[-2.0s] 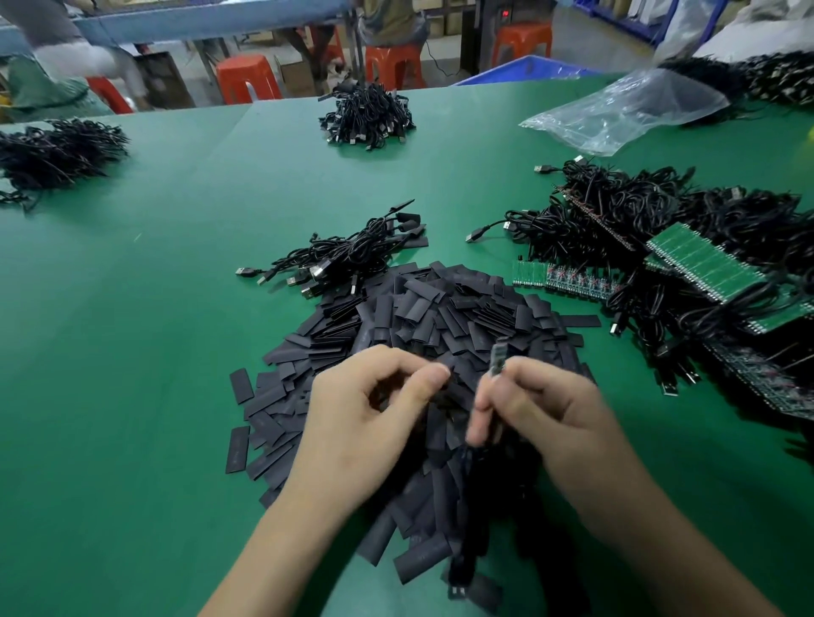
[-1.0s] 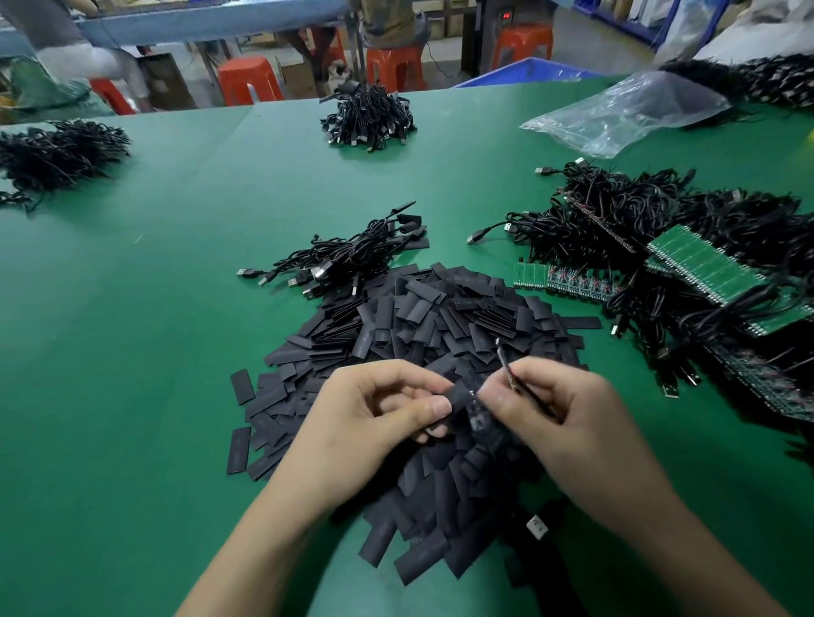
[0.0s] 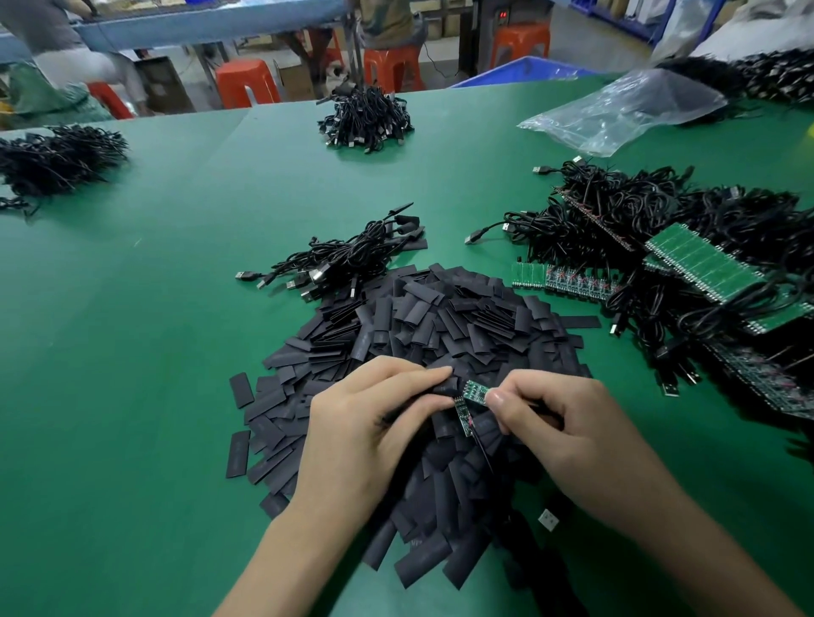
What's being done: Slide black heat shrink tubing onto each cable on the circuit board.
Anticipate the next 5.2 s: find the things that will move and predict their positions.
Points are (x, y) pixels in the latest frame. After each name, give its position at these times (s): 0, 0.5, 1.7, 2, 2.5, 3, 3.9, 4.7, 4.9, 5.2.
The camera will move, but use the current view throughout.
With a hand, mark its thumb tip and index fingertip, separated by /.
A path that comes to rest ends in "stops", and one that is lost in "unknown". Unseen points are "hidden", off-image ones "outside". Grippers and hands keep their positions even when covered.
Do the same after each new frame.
black USB cable with small circuit board: (481, 394) (478, 393) (476, 413) (477, 406) (476, 396) (481, 388) (528, 406) (358, 224) (359, 243) hidden
black heat shrink sleeve: (445, 385) (446, 387) (455, 414) (455, 404) (453, 395) (450, 375) (518, 316) (387, 167) (414, 196) (414, 204)
left hand: (442, 393)/(443, 369) (447, 396)/(446, 368) (461, 416)/(461, 393) (458, 409)/(454, 388) (451, 403)/(447, 374) (425, 383)/(415, 362) (492, 406)/(492, 393) (363, 222)/(351, 231) (363, 239)/(353, 239) (436, 365)/(425, 373)
right hand: (486, 386)/(515, 441) (485, 393)/(506, 438) (477, 408)/(479, 429) (481, 403)/(485, 420) (482, 399)/(479, 405) (483, 391)/(485, 403) (532, 366)/(512, 358) (536, 351)/(511, 354) (481, 398)/(481, 403) (444, 452)/(475, 439)

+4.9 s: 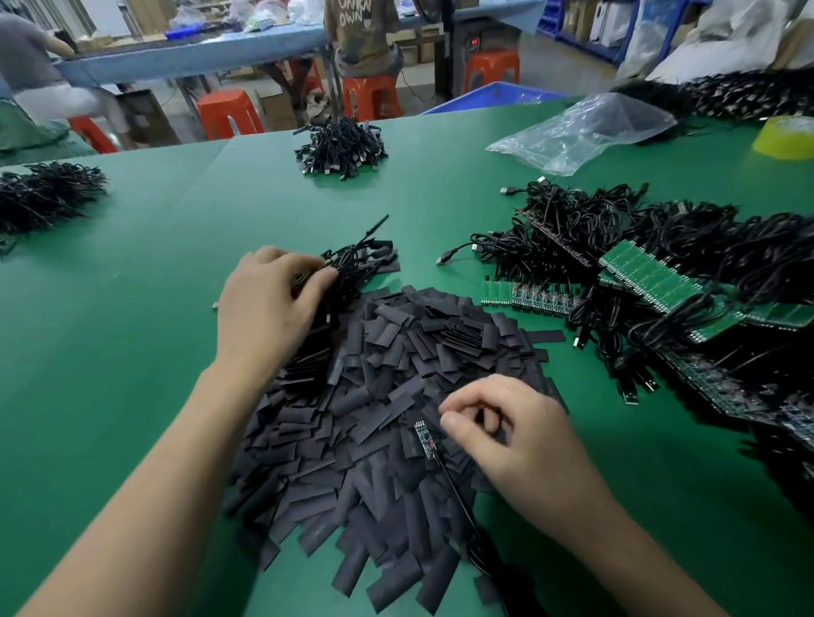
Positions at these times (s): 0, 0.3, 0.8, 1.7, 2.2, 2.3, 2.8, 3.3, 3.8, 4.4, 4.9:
black USB cable with small circuit board: (427, 441) (425, 445) (458, 380) (436, 410) (432, 412) (432, 414) (428, 431) (424, 448) (426, 447) (426, 448) (429, 439)
black heat shrink sleeve: hidden hidden (377, 422) (410, 429) (394, 412) (395, 412) (398, 425) (400, 442) (396, 446) (403, 446) (404, 434)
left hand: (332, 268)/(323, 267) (402, 387)/(394, 395) (384, 430)/(380, 416) (429, 441)/(424, 404) (407, 418)/(408, 393) (410, 419)/(408, 397) (408, 432)/(407, 404) (409, 442)/(413, 424) (405, 458)/(411, 429) (413, 451)/(417, 427) (412, 440)/(413, 419)
right hand: (445, 418)/(446, 422) (412, 473)/(443, 458) (455, 405)/(462, 410) (430, 425)/(429, 441) (438, 415)/(461, 444) (438, 417)/(462, 448) (431, 436)/(461, 463) (429, 450)/(455, 469) (434, 447)/(458, 471) (430, 448)/(452, 470) (436, 434)/(445, 446)

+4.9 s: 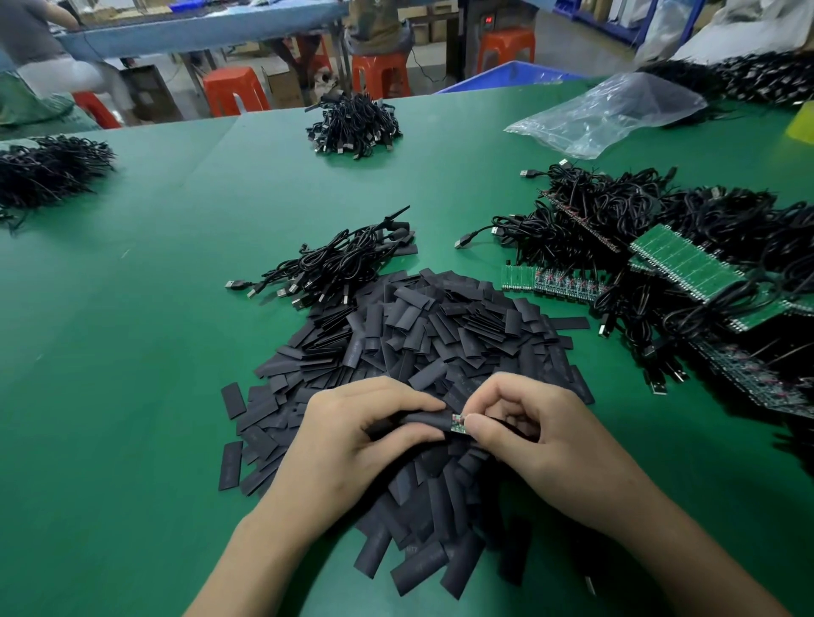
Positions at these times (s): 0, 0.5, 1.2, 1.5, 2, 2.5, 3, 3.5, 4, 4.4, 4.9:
black USB cable with small circuit board: (459, 424) (460, 417) (461, 416) (460, 404) (458, 404) (459, 404) (468, 395) (469, 395) (520, 438) (427, 275) (361, 238)
black heat shrink sleeve: (429, 419) (430, 415) (430, 414) (424, 403) (426, 406) (427, 405) (437, 378) (441, 380) (521, 306) (490, 230) (393, 213)
left hand: (438, 425)/(439, 403) (441, 423)/(440, 398) (447, 424)/(448, 400) (441, 412)/(436, 388) (443, 412)/(442, 389) (446, 411)/(444, 384) (439, 395)/(418, 343) (434, 393)/(419, 345) (569, 452)/(518, 451) (441, 283)/(425, 291) (376, 250)/(354, 228)
right hand: (463, 419)/(472, 431) (467, 415)/(466, 424) (469, 413)/(468, 413) (471, 403)/(476, 406) (473, 407)/(475, 405) (467, 408)/(469, 408) (469, 404)/(465, 395) (473, 401)/(468, 393) (539, 360)/(527, 344) (564, 333)/(529, 326) (562, 331)/(520, 328)

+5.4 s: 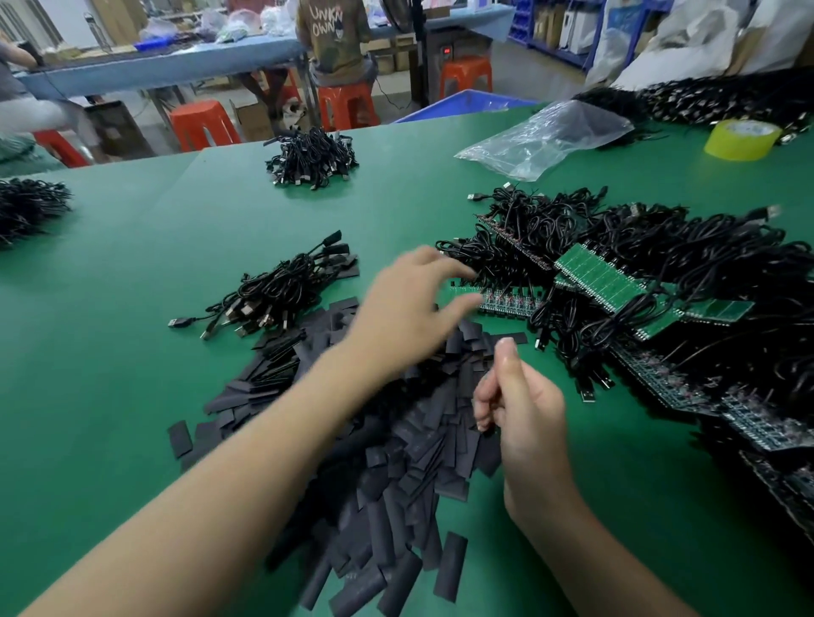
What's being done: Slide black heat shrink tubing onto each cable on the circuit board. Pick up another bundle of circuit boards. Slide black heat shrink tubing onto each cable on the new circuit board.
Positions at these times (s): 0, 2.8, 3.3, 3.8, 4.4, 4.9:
circuit board strip with black cables: hidden hidden (415, 479) (421, 421) (407, 432) (421, 423)
black USB cable with small circuit board: hidden hidden (292, 544) (340, 421) (324, 441) (353, 407)

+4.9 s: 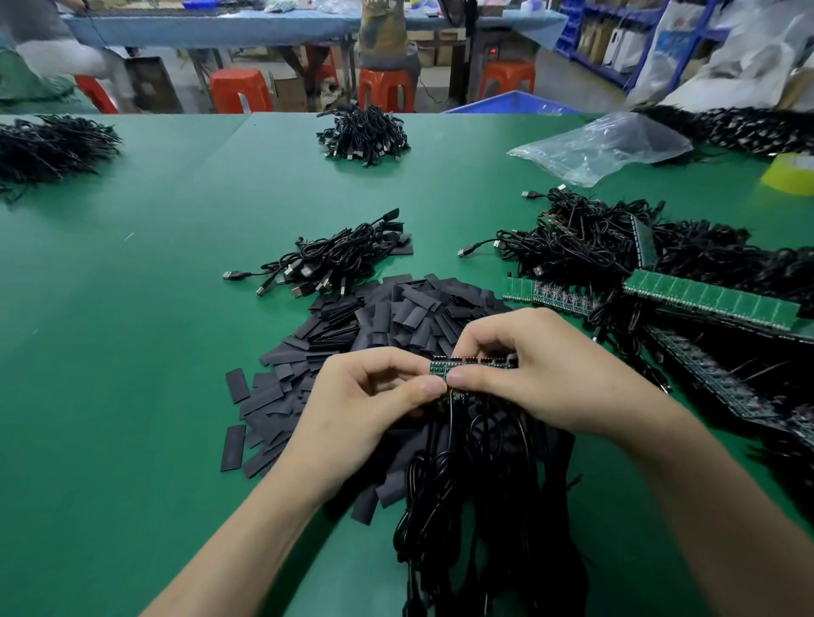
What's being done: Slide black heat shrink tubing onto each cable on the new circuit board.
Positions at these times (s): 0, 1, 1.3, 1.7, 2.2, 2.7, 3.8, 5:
circuit board strip with black cables: (483, 401) (499, 415) stops
black USB cable with small circuit board: (438, 371) (441, 291) (460, 212) (489, 242) (466, 291) (452, 284) (473, 268) (462, 305)
black heat shrink sleeve: hidden hidden hidden hidden (386, 303) (437, 307) (437, 266) (430, 305)
left hand: (440, 386)/(445, 377) (449, 310)/(441, 305) (466, 224)/(454, 226) (390, 291)/(374, 299) (396, 310)/(382, 296) (448, 320)/(439, 312) (443, 278)/(439, 255) (440, 320)/(441, 301)
right hand: (444, 374)/(460, 382) (457, 398)/(424, 351) (445, 260)/(424, 270) (493, 253)/(491, 293) (466, 298)/(484, 334) (445, 300)/(468, 327) (485, 257)/(494, 318) (465, 292)/(492, 344)

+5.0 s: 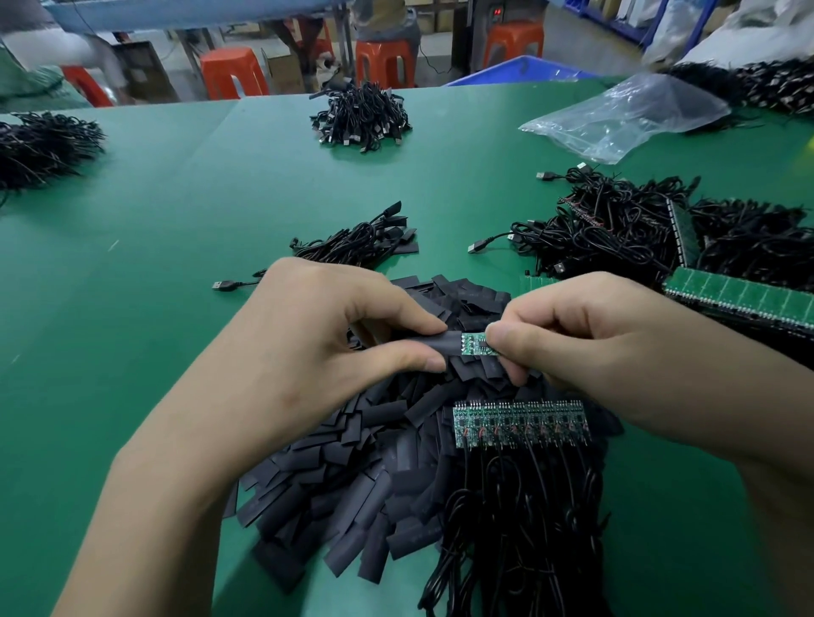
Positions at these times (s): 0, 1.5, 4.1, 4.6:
black USB cable with small circuit board: (478, 343) (493, 318) (502, 285) (499, 281)
black heat shrink sleeve: (439, 343) (452, 316) (465, 255) (463, 253)
left hand: (451, 366)/(451, 336) (458, 327)/(455, 302) (440, 255)/(445, 229) unknown
right hand: (482, 329)/(517, 391) (492, 313)/(505, 348) (499, 291)/(512, 320) (491, 283)/(504, 317)

